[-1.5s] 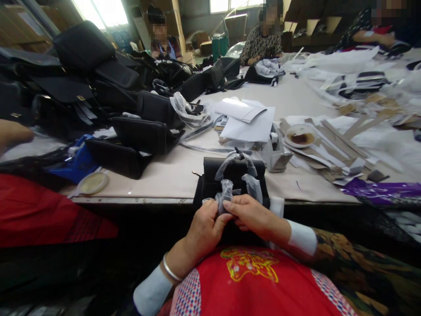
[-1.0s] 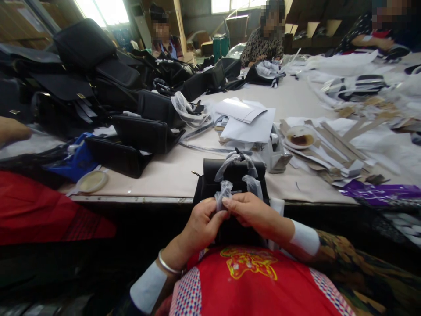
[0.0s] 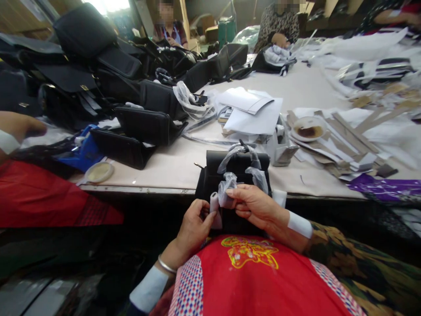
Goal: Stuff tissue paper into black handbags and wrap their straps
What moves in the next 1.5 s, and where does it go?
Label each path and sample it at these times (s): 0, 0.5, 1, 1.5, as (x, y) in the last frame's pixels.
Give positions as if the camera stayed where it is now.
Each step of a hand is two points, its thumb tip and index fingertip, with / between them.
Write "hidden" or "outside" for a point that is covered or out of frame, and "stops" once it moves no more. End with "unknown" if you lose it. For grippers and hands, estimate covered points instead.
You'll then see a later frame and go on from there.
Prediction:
white foam strap sleeve: (215, 209) (211, 218) (227, 216) (225, 206)
left hand: (214, 213)/(211, 213) (211, 219)/(215, 213) (224, 216)/(225, 212) (226, 209)/(225, 201)
right hand: (225, 192)/(233, 197) (222, 197)/(231, 202) (225, 208)/(232, 209) (225, 204)/(230, 211)

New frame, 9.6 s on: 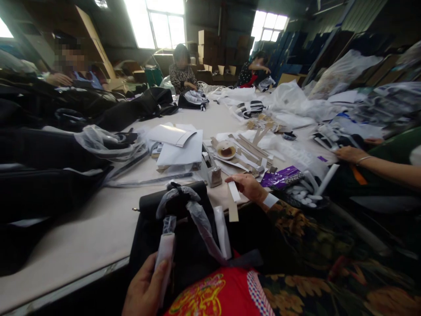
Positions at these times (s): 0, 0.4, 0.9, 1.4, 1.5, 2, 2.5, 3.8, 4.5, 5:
black handbag: (181, 241) (176, 236) (180, 235) (179, 231) (178, 231) (174, 232) (174, 233) (167, 240) (163, 242) (165, 238)
white foam strap sleeve: (164, 259) (164, 264) (163, 264) (158, 263) (158, 264) (164, 260) (162, 262) (156, 273) (153, 275) (159, 273)
white paper strip: (234, 197) (204, 310) outside (179, 259) (178, 260) (187, 273) (176, 270) (162, 272) (156, 271) (163, 268)
left hand: (167, 259)/(169, 255) (168, 259)/(171, 258) (163, 261)/(169, 260) (157, 262)/(165, 257) (158, 263)/(162, 253) (161, 265)/(163, 255) (158, 271)/(154, 254) (166, 270)/(172, 266) (168, 263)/(174, 261) (169, 265)/(175, 263)
right hand: (231, 179)/(226, 182) (210, 301)/(197, 294) (223, 315)/(244, 312) (188, 260)/(186, 269) (187, 260)/(184, 269) (169, 266)/(175, 272) (163, 266)/(168, 271) (159, 264)/(161, 273) (151, 269)/(146, 269) (157, 265)/(166, 264)

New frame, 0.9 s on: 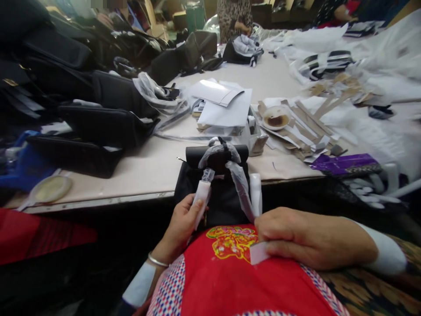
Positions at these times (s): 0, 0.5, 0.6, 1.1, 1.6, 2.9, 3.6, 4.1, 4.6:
black handbag: (216, 186) (216, 182) (216, 182) (212, 182) (212, 183) (207, 186) stops
white paper strip: (259, 253) (214, 203) (213, 204) (219, 214) (211, 209) (201, 206) stops
left hand: (202, 200)/(204, 201) (199, 199)/(202, 198) (199, 199)/(200, 195) (202, 202)/(200, 196) (199, 205)/(193, 193) (205, 206)/(207, 206) (207, 202)/(210, 203) (208, 203)/(210, 205) (208, 205)/(209, 210)
right hand: (264, 252)/(280, 257) (221, 206)/(219, 211) (220, 206)/(217, 211) (206, 205)/(209, 210) (201, 203)/(204, 209) (200, 200)/(201, 207) (194, 201)/(190, 200) (197, 201)/(204, 202) (199, 206)/(205, 205)

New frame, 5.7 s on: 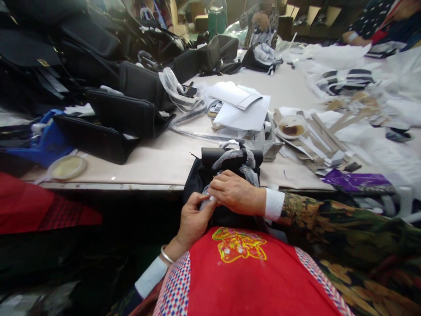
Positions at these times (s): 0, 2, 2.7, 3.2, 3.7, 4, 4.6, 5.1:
black handbag: (226, 180) (225, 192) (223, 180) (222, 181) (224, 179) (224, 180) (226, 182) (226, 185)
white foam strap sleeve: (208, 202) (212, 195) (212, 196) (212, 198) (216, 195) (215, 195) (209, 197) (204, 204)
white paper strip: (212, 199) (217, 189) (213, 194) (213, 195) (215, 193) (214, 193) (215, 186) (211, 188)
left hand: (214, 203)/(210, 201) (216, 200)/(209, 200) (213, 203)/(215, 205) (213, 204)/(218, 204) (212, 203)/(216, 203) (215, 202)/(214, 201) (210, 199)/(208, 194) (205, 193)/(211, 200)

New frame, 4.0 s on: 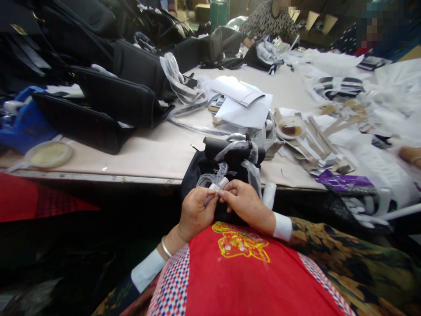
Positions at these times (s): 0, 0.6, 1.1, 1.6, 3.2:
black handbag: (225, 176) (227, 177) (227, 180) (227, 179) (214, 159)
white foam strap sleeve: (216, 190) (210, 192) (205, 198) (207, 185) (191, 153)
white paper strip: (215, 188) (217, 181) (213, 182) (210, 178) (198, 141)
left hand: (216, 197)/(215, 196) (213, 193)/(208, 188) (207, 187)/(212, 195) (216, 183)/(212, 194) (173, 149)/(170, 153)
right hand: (218, 192)/(223, 195) (216, 192)/(218, 194) (216, 193)/(214, 187) (219, 184)/(216, 193) (285, 165)/(258, 170)

